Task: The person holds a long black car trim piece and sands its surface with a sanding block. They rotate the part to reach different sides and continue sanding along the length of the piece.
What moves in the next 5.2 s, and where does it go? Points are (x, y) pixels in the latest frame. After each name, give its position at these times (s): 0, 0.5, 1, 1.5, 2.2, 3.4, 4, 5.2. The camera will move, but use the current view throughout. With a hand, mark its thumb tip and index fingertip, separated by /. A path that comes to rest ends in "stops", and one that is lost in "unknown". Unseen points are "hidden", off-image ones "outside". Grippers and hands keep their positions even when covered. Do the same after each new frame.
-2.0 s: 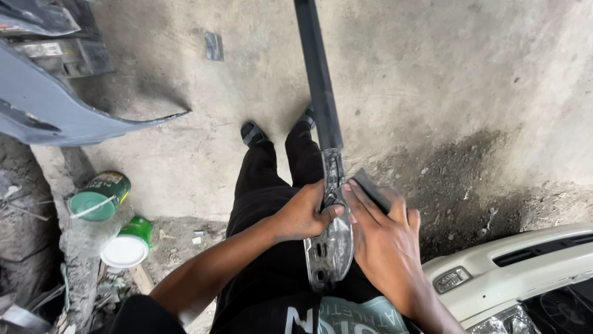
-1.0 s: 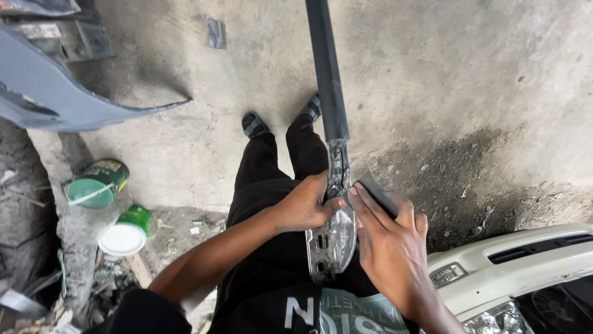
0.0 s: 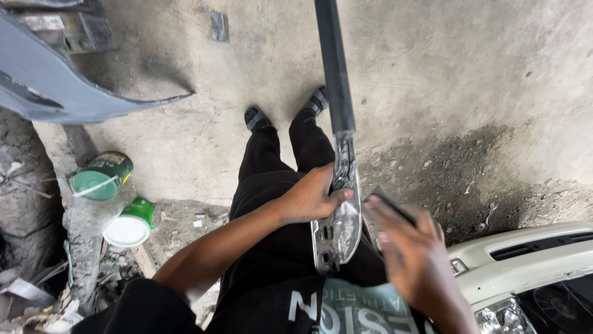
long black car trim piece: (343, 127) (383, 98) (557, 120) outside outside outside outside outside
dark gray sandpaper block: (393, 205) (469, 249) outside outside outside outside hidden hidden
left hand: (351, 192)/(346, 182) (404, 171)/(401, 156) (578, 202)/(567, 198) outside outside unknown
right hand: (384, 229)/(372, 196) (446, 246)/(461, 223) (592, 308)/outside outside outside outside unknown

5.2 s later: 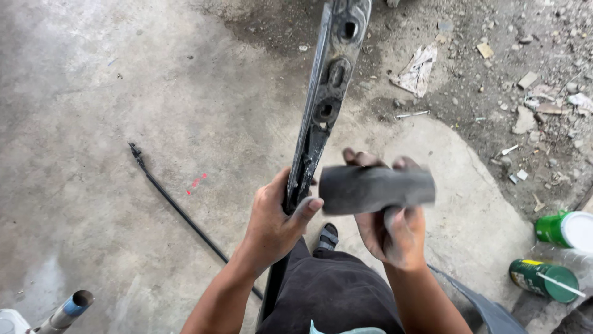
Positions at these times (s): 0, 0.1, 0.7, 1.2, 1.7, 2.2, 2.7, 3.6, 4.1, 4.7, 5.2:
long black car trim piece: (297, 186) (298, 180) (285, 183) (305, 168) (316, 175) (312, 185) (320, 201) (323, 207) (322, 210) (319, 207) (318, 203)
dark gray sandpaper block: (376, 189) (375, 201) (352, 216) (346, 160) (352, 173) (356, 185) (359, 201) (370, 198) (380, 199) (369, 204) (362, 211)
left hand: (320, 197)/(307, 186) (320, 198)/(313, 186) (311, 191)/(307, 190) (303, 176)/(314, 186) (319, 188)/(322, 197) (315, 202)/(315, 207) (319, 217)/(321, 213) (326, 229)/(320, 215) (322, 225)/(319, 221) (318, 226)/(316, 217) (313, 224)/(319, 219)
right hand: (395, 213)/(398, 162) (376, 231)/(404, 194) (384, 191)/(324, 202) (365, 183)/(347, 173) (349, 188)/(328, 170) (364, 216)/(332, 191) (374, 225)/(341, 189) (380, 228)/(342, 195) (380, 236)/(348, 191) (379, 241)/(339, 209) (352, 244)/(333, 207)

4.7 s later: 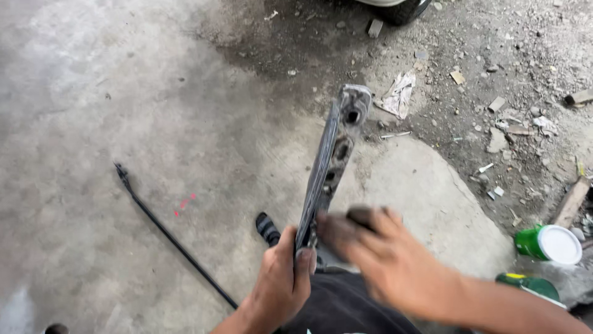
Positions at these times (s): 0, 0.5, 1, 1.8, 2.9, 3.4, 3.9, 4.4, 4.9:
long black car trim piece: (308, 227) (306, 223) (297, 227) (291, 235) (297, 221) (290, 224) (309, 201) (321, 204) (302, 233)
dark gray sandpaper block: (356, 223) (349, 230) (335, 234) (318, 260) (336, 236) (371, 245) (376, 253) (385, 220) (379, 198)
left hand: (307, 246)/(304, 237) (302, 244)/(307, 239) (293, 245)/(299, 241) (289, 254)/(294, 241) (291, 238)/(299, 236) (284, 222)/(301, 220) (298, 206)/(315, 221) (310, 207)/(320, 222) (324, 244)/(317, 241)
right hand: (366, 259)/(326, 228) (341, 263)/(321, 227) (329, 260)/(320, 227) (322, 263)/(310, 236) (329, 255)/(311, 232) (359, 258)/(347, 226) (373, 267)/(378, 216) (360, 224)/(387, 188) (369, 196)/(396, 171)

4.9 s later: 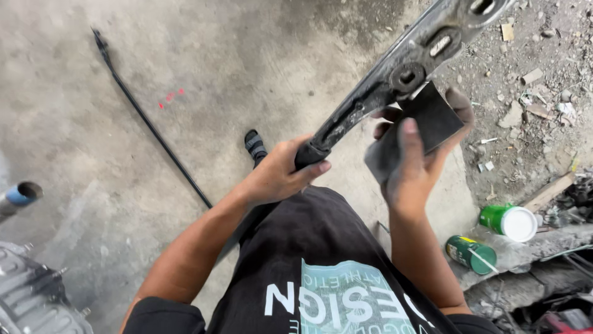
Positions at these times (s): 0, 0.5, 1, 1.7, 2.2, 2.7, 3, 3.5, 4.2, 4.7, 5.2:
long black car trim piece: (316, 149) (287, 139) (255, 119) (244, 131) (242, 131) (244, 132) (242, 132) (249, 132) (245, 124) stops
dark gray sandpaper block: (422, 130) (353, 161) (307, 118) (300, 93) (340, 47) (291, 99) (296, 100) (380, 54) (292, 116) (303, 99) (312, 89)
left hand: (338, 166)/(329, 162) (296, 153)/(287, 145) (268, 132)/(257, 122) (256, 146)/(242, 134) (258, 142)/(244, 135) (259, 145)/(246, 136) (258, 143)/(248, 133) (265, 146)/(254, 135) (261, 142)/(263, 129) (260, 134)/(255, 125) (262, 130)/(251, 128)
right hand: (412, 124)/(455, 102) (367, 154)/(363, 129) (293, 112)/(308, 88) (268, 108)/(312, 92) (324, 55)/(364, 59) (258, 119)/(298, 98) (265, 106)/(302, 90) (343, 72)/(390, 55) (274, 104)/(300, 94) (278, 95)/(314, 84) (275, 98)/(309, 81)

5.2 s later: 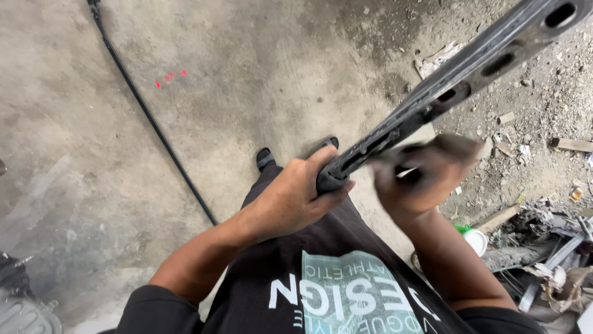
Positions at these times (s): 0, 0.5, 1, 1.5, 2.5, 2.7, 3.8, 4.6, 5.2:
long black car trim piece: (335, 173) (337, 171) (325, 165) (321, 164) (348, 159) (348, 158) (332, 134) (321, 142) (315, 146)
dark gray sandpaper block: (408, 163) (456, 158) (414, 190) (426, 193) (436, 132) (464, 105) (398, 150) (392, 153) (384, 166)
left hand: (352, 189)/(337, 181) (353, 183)/(339, 174) (343, 181)/(336, 170) (337, 179)/(329, 171) (362, 178)/(355, 166) (362, 177)/(356, 163) (338, 143)/(327, 133) (340, 151)/(332, 140) (338, 158)/(329, 147)
right hand: (364, 158)/(407, 157) (416, 149)/(451, 152) (442, 191)/(414, 154) (443, 231)/(453, 133) (387, 164)/(379, 168) (390, 166)/(384, 166) (409, 162)/(438, 129) (418, 144)/(387, 115) (398, 161)/(394, 132)

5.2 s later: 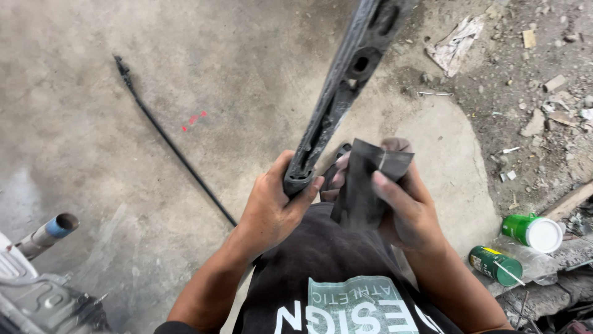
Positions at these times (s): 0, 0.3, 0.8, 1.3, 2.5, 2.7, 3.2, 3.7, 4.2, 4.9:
long black car trim piece: (299, 173) (306, 184) (315, 187) (312, 186) (317, 201) (317, 211) (340, 209) (361, 229) (356, 217) (350, 210)
dark gray sandpaper block: (369, 183) (376, 191) (379, 182) (381, 172) (420, 164) (431, 168) (425, 219) (445, 217) (434, 213) (418, 192)
left hand: (323, 181)/(313, 171) (330, 195)/(319, 180) (335, 196)/(322, 182) (333, 197)/(318, 185) (333, 215)/(315, 201) (331, 219)/(315, 197) (325, 255)/(350, 247) (365, 239)/(362, 216) (367, 248)/(364, 207) (366, 236)/(358, 209)
right hand: (379, 176)/(374, 146) (380, 187)/(382, 154) (361, 180)/(362, 170) (344, 174)/(340, 157) (397, 187)/(373, 161) (402, 187)/(376, 153) (395, 257)/(388, 214) (411, 251)/(404, 210) (410, 247)/(405, 210) (402, 229)/(390, 193)

